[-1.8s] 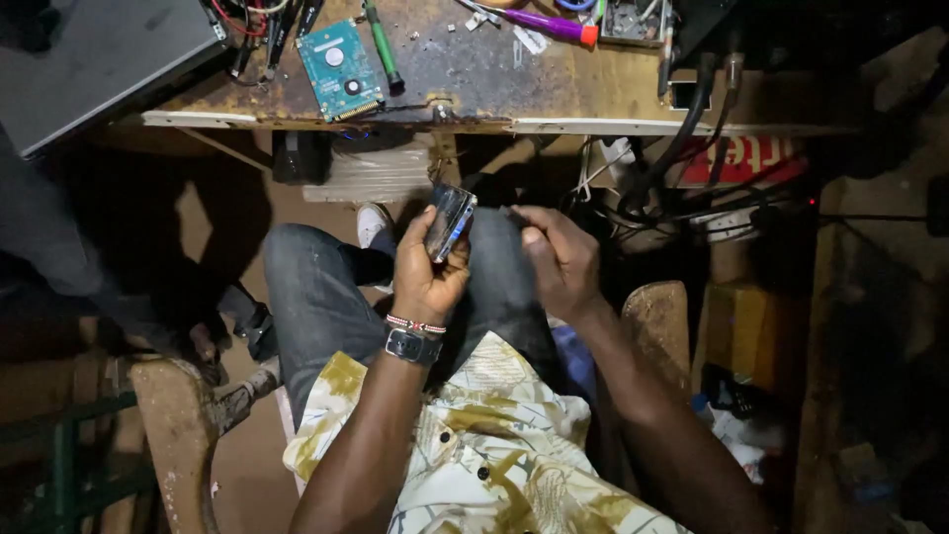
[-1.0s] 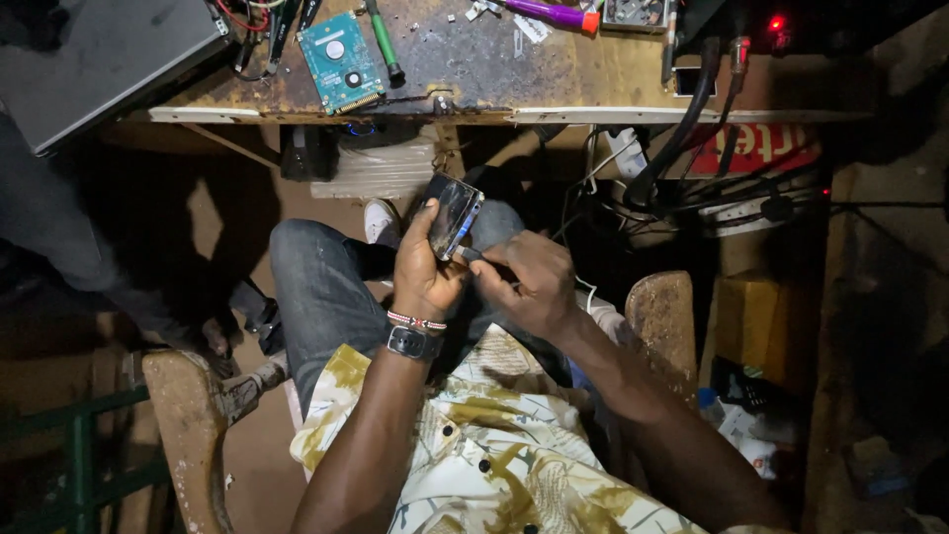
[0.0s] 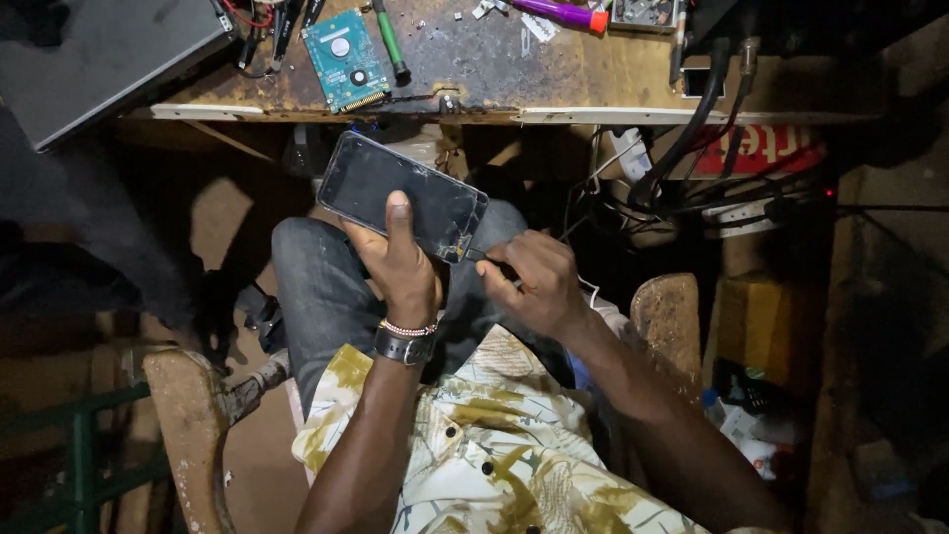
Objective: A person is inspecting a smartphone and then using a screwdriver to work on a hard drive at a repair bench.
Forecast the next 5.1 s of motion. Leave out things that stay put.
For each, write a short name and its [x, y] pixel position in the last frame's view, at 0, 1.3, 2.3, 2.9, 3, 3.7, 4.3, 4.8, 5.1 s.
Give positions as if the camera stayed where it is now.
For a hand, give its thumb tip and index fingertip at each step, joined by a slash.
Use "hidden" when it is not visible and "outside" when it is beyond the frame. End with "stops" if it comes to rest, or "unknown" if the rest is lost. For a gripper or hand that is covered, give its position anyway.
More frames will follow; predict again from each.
black smartphone with cracked screen: [403, 196] [393, 189] [382, 192] [271, 182] [268, 196] [353, 218] [418, 254] [605, 358] [765, 368]
black charging cable: [479, 257] [478, 254] [472, 258] [479, 244] [478, 246] [533, 285] hidden hidden hidden
left hand: [403, 196]/[355, 182] [393, 195]/[341, 171] [376, 200]/[335, 180] [267, 191]/[212, 180] [247, 193]/[199, 184] [292, 252]/[281, 216] [389, 251]/[380, 201] [575, 365]/[586, 318] [449, 297]/[454, 279]
right hand: [478, 260]/[489, 258] [475, 259]/[482, 249] [470, 266]/[477, 255] [481, 258]/[489, 250] [478, 258]/[486, 247] [541, 298]/[540, 295] [567, 390]/[590, 366] [639, 386]/[624, 372] [802, 385]/[783, 383]

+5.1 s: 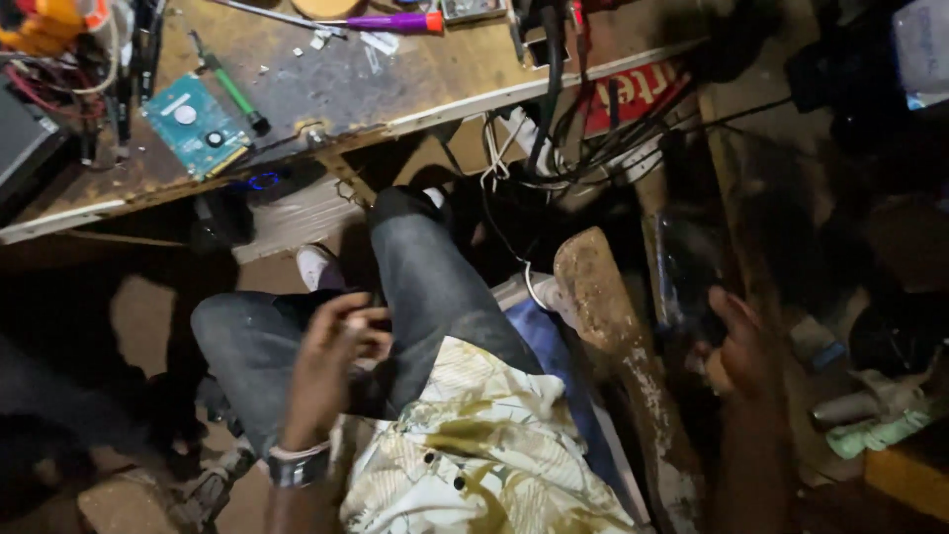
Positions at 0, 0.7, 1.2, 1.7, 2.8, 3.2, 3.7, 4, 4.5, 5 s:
green-handled screwdriver: [230, 89] [230, 89] [230, 89] [230, 89] [230, 89] [230, 89] [230, 89] [230, 89] [233, 77] [188, 90]
left hand: [363, 319]/[367, 300] [294, 309]/[303, 303] [289, 309]/[296, 302] [228, 338]/[243, 327] [130, 240]/[148, 235] [174, 229]/[185, 223] [187, 220]/[193, 211] [170, 224]/[177, 221] [163, 224]/[168, 216] [168, 236]/[142, 179]
right hand: [717, 290]/[706, 293] [678, 162]/[670, 160] [638, 133]/[626, 146] [652, 248]/[654, 245] [579, 247]/[596, 265] [553, 245]/[570, 236] [401, 213]/[414, 202] [209, 128]/[235, 119] [248, 100]/[269, 119] [192, 126]/[221, 128]

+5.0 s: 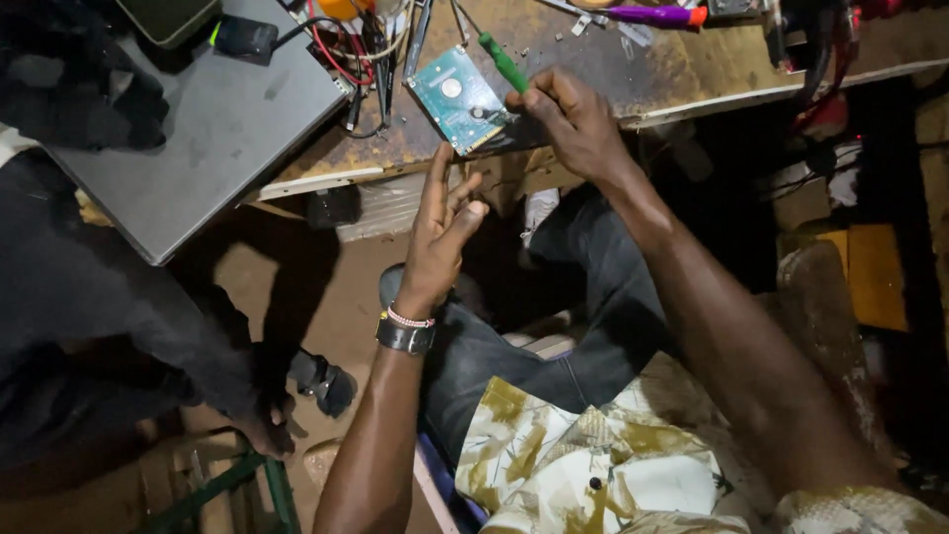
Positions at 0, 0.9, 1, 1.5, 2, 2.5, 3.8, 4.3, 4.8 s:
hard drive with teal circuit board: [460, 99] [460, 153] [463, 157] [358, 193] [349, 190] [355, 190] [411, 207] [430, 212] [425, 211]
green-handled screwdriver: [501, 61] [482, 115] [489, 106] [478, 87] [465, 117] [476, 109] [550, 203] [540, 240] [546, 247]
left hand: [477, 206]/[443, 147] [460, 181]/[448, 170] [466, 185]/[453, 177] [379, 194]/[364, 179] [356, 198]/[354, 158] [349, 192]/[358, 158] [312, 194]/[434, 148] [333, 198]/[459, 159] [330, 194]/[456, 154]
right hand: [529, 97]/[527, 101] [513, 137]/[513, 138] [517, 129]/[516, 128] [509, 92]/[523, 77] [499, 112]/[493, 97] [506, 103]/[503, 92] [588, 210]/[585, 191] [575, 243]/[574, 227] [575, 252]/[580, 240]

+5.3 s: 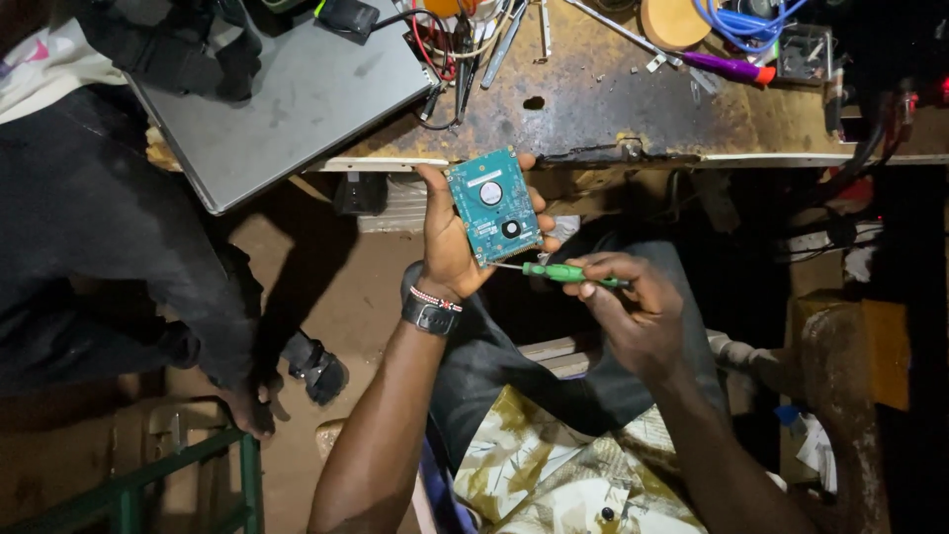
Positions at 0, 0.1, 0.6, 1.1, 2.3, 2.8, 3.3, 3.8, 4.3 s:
right hand: [590, 281]/[593, 272] [588, 280]/[591, 271] [586, 282]/[588, 269] [572, 299]/[570, 293] [575, 294]/[572, 287] [571, 292]/[567, 291] [569, 295]/[562, 299] stops

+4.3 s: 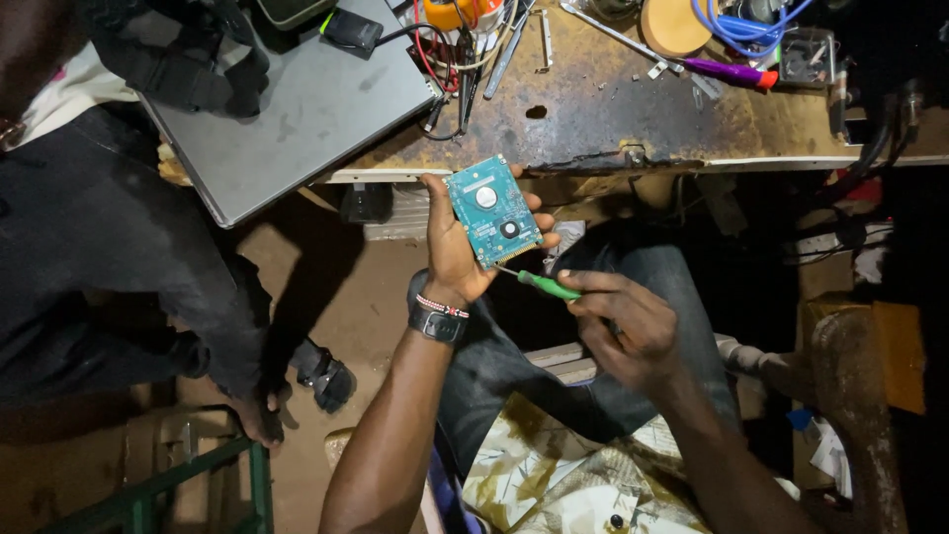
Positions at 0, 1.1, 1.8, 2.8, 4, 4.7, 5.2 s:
hard drive with teal circuit board: [492, 209] [492, 209] [492, 210] [490, 209] [501, 212] [512, 222] [523, 233]
left hand: [423, 177]/[519, 169] [428, 176]/[520, 167] [427, 175]/[520, 167] [425, 175]/[518, 166] [447, 178]/[525, 172] [456, 184]/[539, 183] [469, 192]/[551, 197]
right hand: [574, 304]/[564, 311] [572, 306]/[565, 314] [574, 306]/[564, 313] [576, 310]/[564, 316] [571, 307]/[563, 305] [554, 302]/[555, 294] [562, 299]/[575, 298]

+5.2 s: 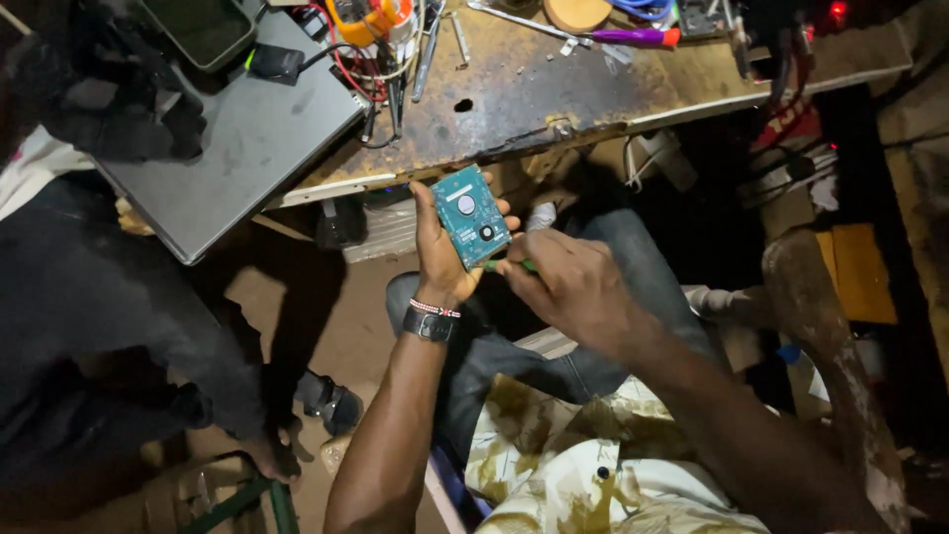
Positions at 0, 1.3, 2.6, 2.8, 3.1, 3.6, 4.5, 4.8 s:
hard drive with teal circuit board: [470, 217] [479, 219] [436, 203] [430, 202] [414, 196] [400, 190] [412, 196] [408, 194]
green-handled screwdriver: [501, 266] hidden hidden hidden [428, 231] stops
left hand: [410, 187]/[491, 179] [423, 194]/[503, 184] [382, 193]/[444, 163] [370, 197]/[446, 163] [350, 190]/[428, 155] [339, 192]/[415, 151] [350, 193]/[430, 156] [343, 193]/[423, 153]
right hand: [503, 264]/[515, 261] [505, 304]/[504, 295] [473, 255]/[464, 227] [463, 246]/[457, 222] [429, 248]/[463, 234] [439, 243]/[445, 226] [440, 238]/[458, 226] [446, 230]/[441, 229]

